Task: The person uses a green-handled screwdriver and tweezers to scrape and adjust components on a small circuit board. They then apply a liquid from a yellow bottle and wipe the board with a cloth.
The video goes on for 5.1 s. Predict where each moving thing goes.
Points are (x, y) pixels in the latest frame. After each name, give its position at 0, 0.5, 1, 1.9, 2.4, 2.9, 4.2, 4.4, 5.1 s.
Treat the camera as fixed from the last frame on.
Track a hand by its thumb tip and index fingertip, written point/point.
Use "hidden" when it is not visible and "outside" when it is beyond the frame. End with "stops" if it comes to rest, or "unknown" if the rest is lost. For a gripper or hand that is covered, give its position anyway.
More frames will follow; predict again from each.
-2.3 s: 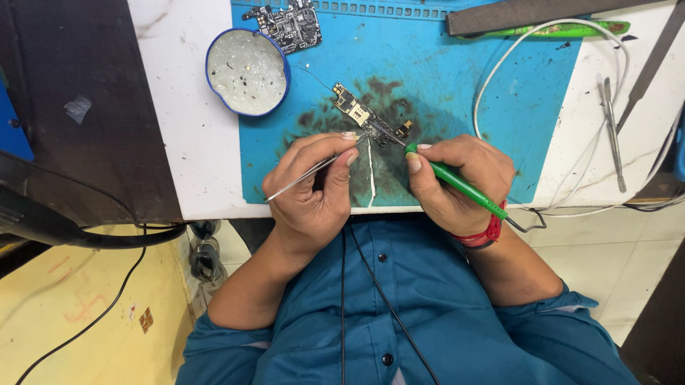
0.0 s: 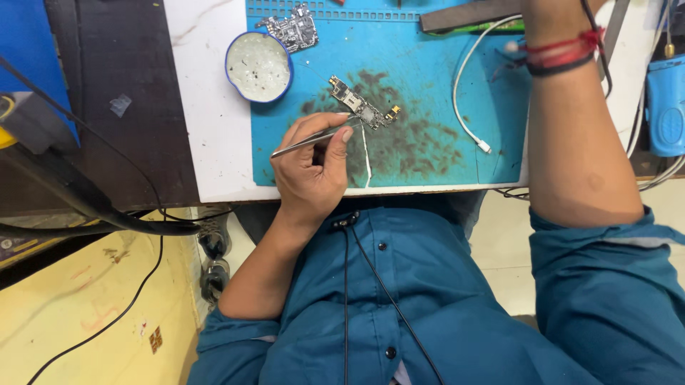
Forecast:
green-handled soldering tool: hidden (403, 129) (438, 120) (460, 147) stops
metal tweezers: (314, 138) (280, 141) (302, 124) (326, 128) stops
narrow circuit board with gold connector: (362, 107) (364, 103) (388, 97) (386, 90) stops
left hand: (347, 128)/(342, 116) (301, 134)/(292, 118) (338, 116)/(334, 102) (360, 112)/(355, 101) stops

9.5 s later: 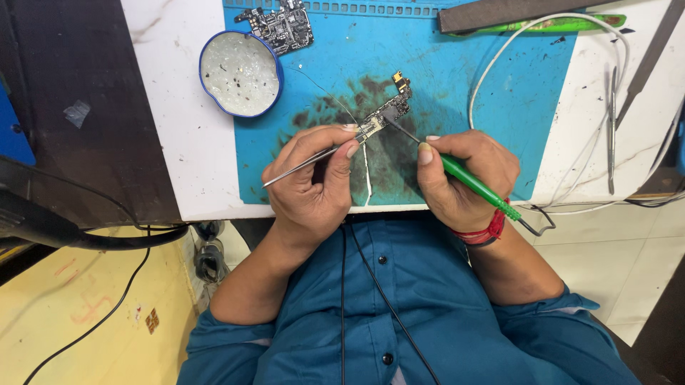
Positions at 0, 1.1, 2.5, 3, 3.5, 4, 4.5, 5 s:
green-handled soldering tool: (467, 178) (468, 178) (465, 176) (462, 176) (470, 178) (631, 57) (592, 56) (533, 162)
metal tweezers: (312, 159) (311, 159) (312, 161) (312, 160) (312, 159) (310, 158) (313, 161) (322, 171)
left hand: (353, 140)/(347, 128) (353, 140)/(347, 129) (352, 141)/(349, 129) (353, 142)/(348, 129) (353, 142)/(348, 130) (350, 144)/(347, 132) (354, 145)/(350, 133) (362, 150)/(358, 137)
right hand: (424, 144)/(437, 145) (426, 144)/(438, 145) (421, 143)/(435, 140) (421, 144)/(433, 142) (431, 143)/(441, 140) (579, 37)/(584, 30) (552, 45)/(549, 50) (496, 136)/(507, 131)

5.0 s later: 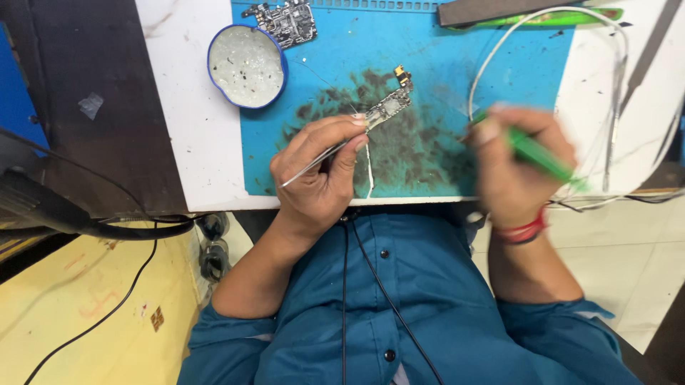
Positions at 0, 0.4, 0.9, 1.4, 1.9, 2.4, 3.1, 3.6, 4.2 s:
green-handled soldering tool: (530, 150) (465, 167) stops
right hand: (493, 125)/(504, 120) (428, 140)/(445, 135) stops

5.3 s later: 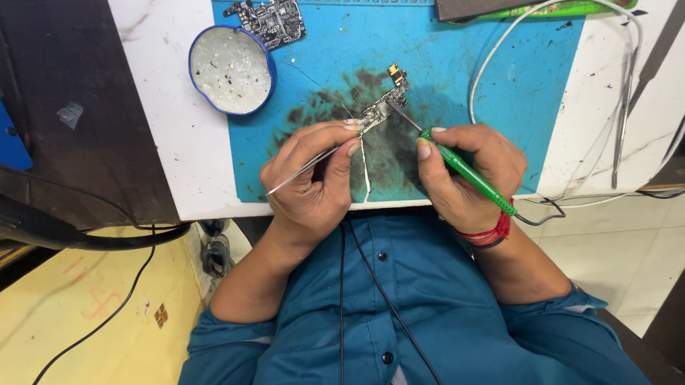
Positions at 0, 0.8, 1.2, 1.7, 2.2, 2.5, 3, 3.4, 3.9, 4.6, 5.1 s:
green-handled soldering tool: (462, 168) (460, 169) (463, 168) (464, 169) (464, 169) (466, 171) (520, 161) (526, 172) (416, 164) (415, 150) (450, 170)
metal tweezers: (311, 164) (312, 164) (311, 164) (311, 165) (311, 165) (311, 163) (302, 161) (304, 156) (303, 164) (300, 162) (288, 143)
narrow circuit board with gold connector: (380, 108) (380, 108) (381, 108) (381, 107) (378, 106) (379, 106) (379, 115) (379, 115) (379, 115) (378, 114) (385, 121)
left hand: (354, 139)/(348, 129) (355, 139)/(349, 128) (354, 139)/(348, 129) (354, 139)/(348, 128) (355, 138)/(349, 128) (353, 138)/(347, 128) (346, 138)/(337, 125) (337, 141)/(328, 127) (342, 147)/(333, 132) (341, 146)/(332, 132) (330, 127)/(321, 114)
right hand: (423, 140)/(441, 135) (422, 141)/(439, 136) (424, 140)/(442, 136) (430, 139)/(446, 137) (428, 137)/(444, 136) (431, 139)/(446, 137) (490, 135)/(488, 142) (469, 146)/(480, 150) (399, 150)/(394, 132) (393, 145)/(389, 113) (420, 148)/(432, 124)

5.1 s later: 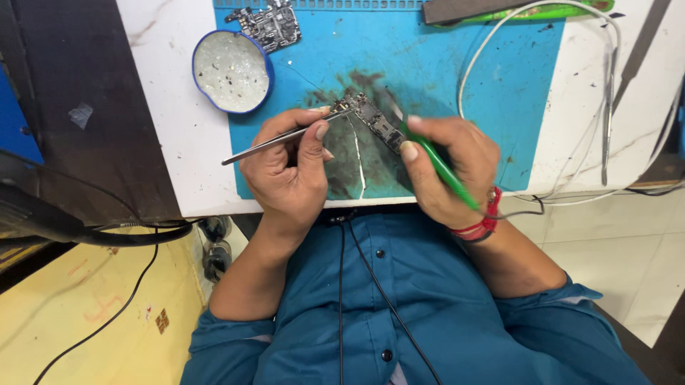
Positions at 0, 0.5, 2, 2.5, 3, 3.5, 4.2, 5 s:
green-handled soldering tool: (437, 163) (438, 169) (435, 168) (432, 170) stops
right hand: (408, 144)/(418, 121) (409, 149)/(423, 144) (406, 148)/(420, 145) (405, 148)/(420, 146) (403, 150)/(418, 148) stops

